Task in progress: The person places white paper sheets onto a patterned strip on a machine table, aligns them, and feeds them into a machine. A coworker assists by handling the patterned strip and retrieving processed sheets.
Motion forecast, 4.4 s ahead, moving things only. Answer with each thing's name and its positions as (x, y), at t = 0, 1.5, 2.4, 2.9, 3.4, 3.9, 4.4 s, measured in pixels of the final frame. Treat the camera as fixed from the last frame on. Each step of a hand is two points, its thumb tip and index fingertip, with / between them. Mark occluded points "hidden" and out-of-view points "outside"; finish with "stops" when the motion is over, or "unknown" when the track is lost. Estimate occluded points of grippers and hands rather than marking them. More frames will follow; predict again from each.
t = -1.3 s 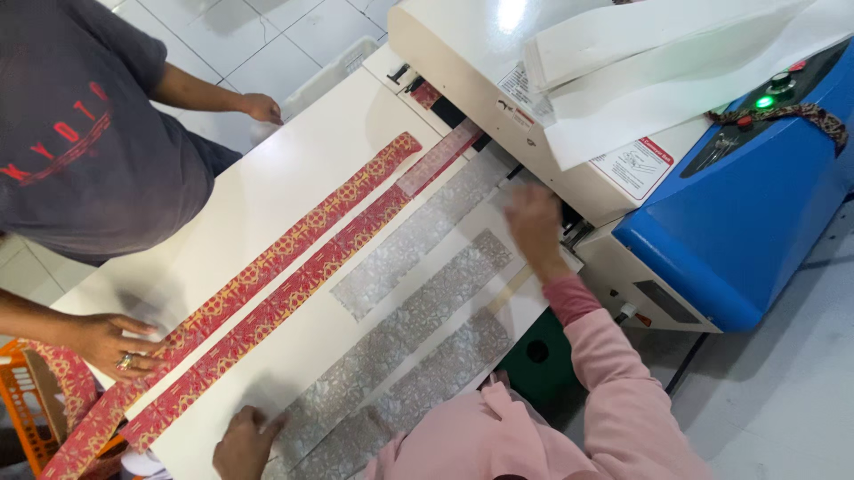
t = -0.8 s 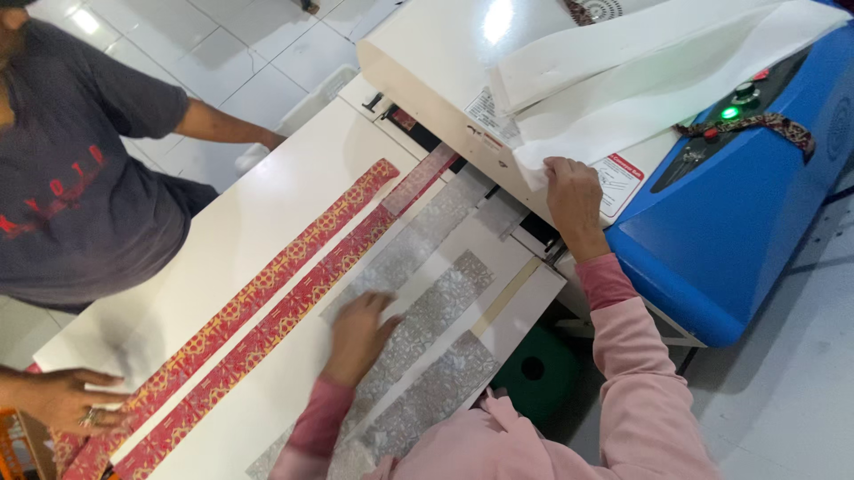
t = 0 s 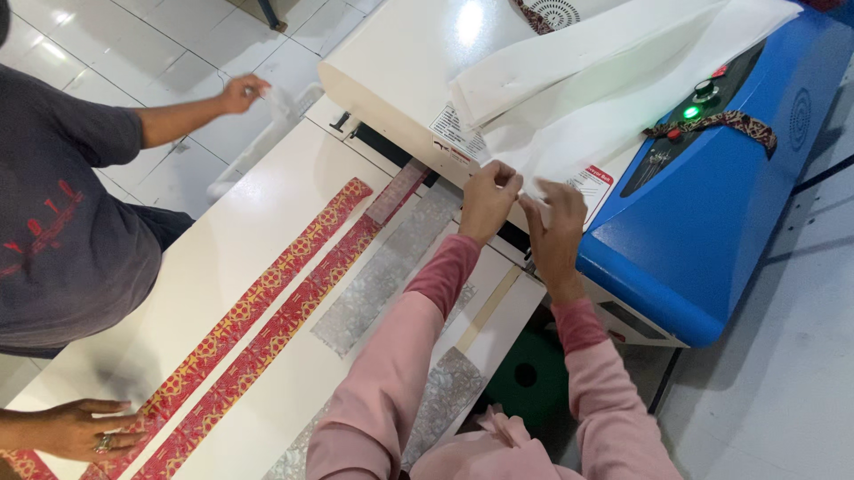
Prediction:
grey patterned fabric strip: (456, 300) (456, 300) (456, 300) (456, 300) (359, 377) (400, 327) (420, 308)
white paper strip: (640, 107) (357, 384) (338, 374) (340, 377) (350, 381) (393, 330) (414, 310)
left hand: (521, 175)/(515, 176) outside outside outside outside (371, 433)/(355, 408) (405, 438)/(393, 416)
right hand: (523, 203)/(539, 188) (464, 265)/(469, 251) (460, 250)/(461, 232) (461, 246)/(462, 230) (430, 304)/(448, 274) (447, 256)/(485, 218) (458, 262)/(480, 230)

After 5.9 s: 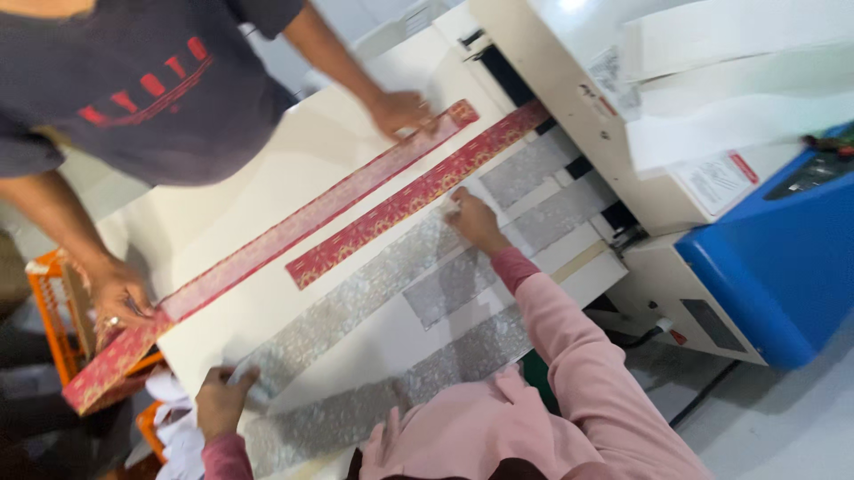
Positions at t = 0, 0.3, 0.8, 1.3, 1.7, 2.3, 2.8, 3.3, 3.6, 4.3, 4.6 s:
grey patterned fabric strip: (350, 304) (345, 304) (338, 303) (338, 303) (338, 303) (338, 303) (338, 303) (338, 303) (338, 303) (363, 289) (415, 251)
white paper strip: (741, 131) (741, 131) (827, 107) (750, 138) (546, 206) (342, 303) (342, 302) (340, 286) (337, 289) (363, 289) (416, 251)
left hand: (257, 368)/(233, 370) (255, 372)/(215, 373) (498, 261)/(494, 240) (562, 215)/(561, 211) (338, 332)/(338, 330) (246, 388)/(226, 382) (245, 390)/(216, 384) (234, 376)/(193, 379) (227, 375)/(187, 381) (300, 378)/(282, 366) (357, 344)/(341, 322)
right hand: (442, 215)/(452, 193) (532, 179)/(556, 152) (661, 156)/(668, 154) (644, 228)/(607, 206) (578, 172)/(581, 163) (453, 213)/(462, 198) (453, 214)/(463, 188) (450, 200)/(461, 179) (450, 202)/(462, 180) (429, 228)/(458, 198) (473, 194)/(511, 162)

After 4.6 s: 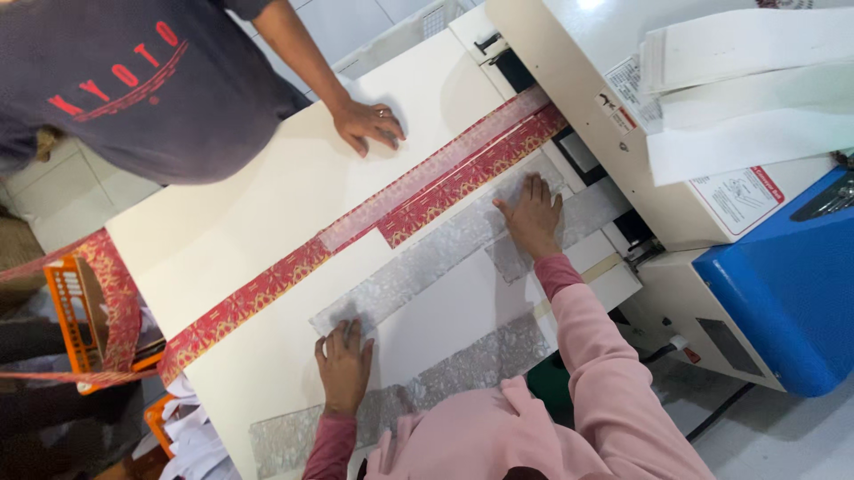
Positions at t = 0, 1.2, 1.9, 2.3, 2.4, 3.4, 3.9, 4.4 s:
grey patterned fabric strip: (434, 253) (462, 235) (490, 218) stops
grey patterned fabric strip: (427, 387) (427, 387) (427, 387) (381, 409) (381, 410) (415, 349) (407, 328) (398, 345)
white paper strip: (434, 253) (463, 234) (490, 218) stops
white paper strip: hidden hidden hidden hidden hidden (827, 137) (827, 137) outside
left hand: (371, 343)/(356, 320) (408, 326)/(392, 300) (423, 324)/(408, 297) (445, 373)/(440, 356) (444, 376)/(440, 354) (317, 411)/(307, 407) (278, 396)/(253, 378) (520, 285)/(520, 259)
right hand: (491, 197)/(532, 165) (520, 178)/(565, 150) (513, 238)/(524, 219) (508, 346)/(502, 328) (507, 343)/(505, 331) (515, 281)/(519, 276) (609, 208)/(635, 180) (669, 176)/(676, 164)

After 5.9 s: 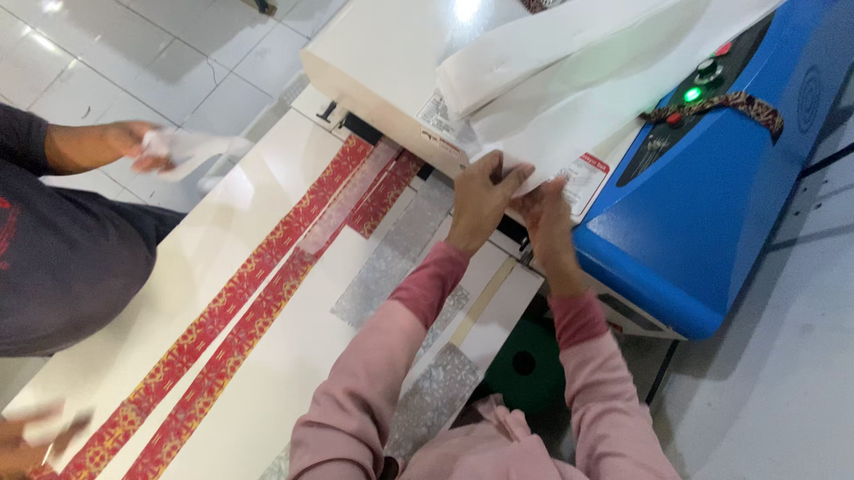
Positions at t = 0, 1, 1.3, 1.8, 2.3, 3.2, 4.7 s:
grey patterned fabric strip: (447, 313) (447, 313) (447, 313) (447, 313) (447, 313) (406, 326) (453, 278)
grey patterned fabric strip: (430, 400) (430, 400) (430, 400) (430, 400) (430, 400) (430, 400) (355, 471)
white paper strip: (627, 100) (355, 387) (361, 382) (369, 356) (378, 356) (418, 321) (453, 278)
left hand: (527, 168)/(510, 176) outside outside outside outside (372, 424)/(354, 402) (386, 473)/(380, 452)
right hand: (570, 179)/(532, 170) (450, 276)/(455, 266) (450, 278)/(458, 254) (450, 265)/(457, 241) (453, 266)/(460, 241) (442, 243)/(483, 207) (452, 390)/(444, 372)

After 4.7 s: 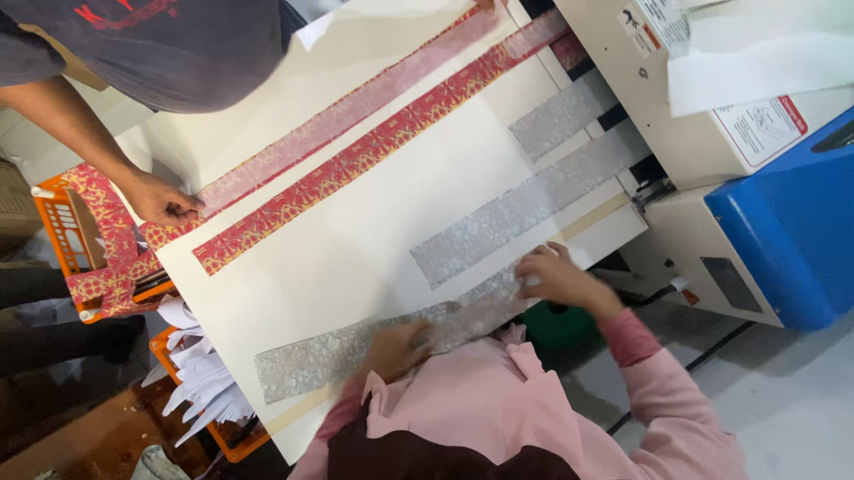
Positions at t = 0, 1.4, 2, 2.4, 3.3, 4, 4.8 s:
grey patterned fabric strip: (400, 336) (335, 253) (335, 253) (335, 253) (335, 253) (335, 253) (386, 213)
white paper strip: (761, 73) outside outside (594, 124) (365, 241) (364, 227) (390, 218)
left hand: (429, 347)/(427, 329) (537, 198)/(532, 179) (711, 112)/(692, 119) (398, 206)/(391, 220) (254, 322)/(244, 321) (250, 310)/(221, 313) (320, 310)/(302, 293)
right hand: (520, 300)/(517, 282) (730, 94)/(748, 86) (776, 114)/(744, 102) (797, 33)/(793, 27) (476, 156)/(492, 130) (478, 147)/(492, 122) (450, 179)/(484, 143)

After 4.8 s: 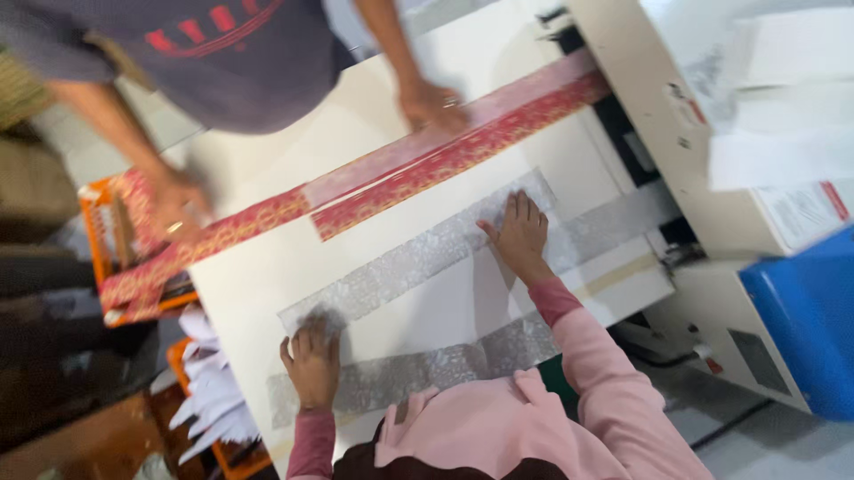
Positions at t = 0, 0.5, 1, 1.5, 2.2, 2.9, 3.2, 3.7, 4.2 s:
grey patterned fabric strip: (416, 256) (493, 210) (499, 195) (515, 193) stops
grey patterned fabric strip: (420, 371) (420, 371) (420, 371) (420, 371) (398, 379) (450, 370) (434, 326) (411, 308) (466, 313)
white paper strip: (416, 256) (489, 212) (496, 197) (515, 193) stops
left hand: (336, 336)/(320, 318) (412, 293)/(396, 266) (433, 277)/(416, 249) (457, 310)/(457, 290) (482, 363)/(477, 356) (440, 385)/(435, 359) (331, 372)/(324, 356) (287, 373)/(263, 352) (468, 298)/(473, 268)
right hand: (477, 220)/(514, 188) (539, 168)/(585, 135) (555, 143)/(604, 112) (535, 191)/(574, 158) (509, 356)/(492, 336) (529, 357)/(527, 334) (544, 272)/(551, 259) (630, 202)/(672, 172) (760, 182)/(768, 180)

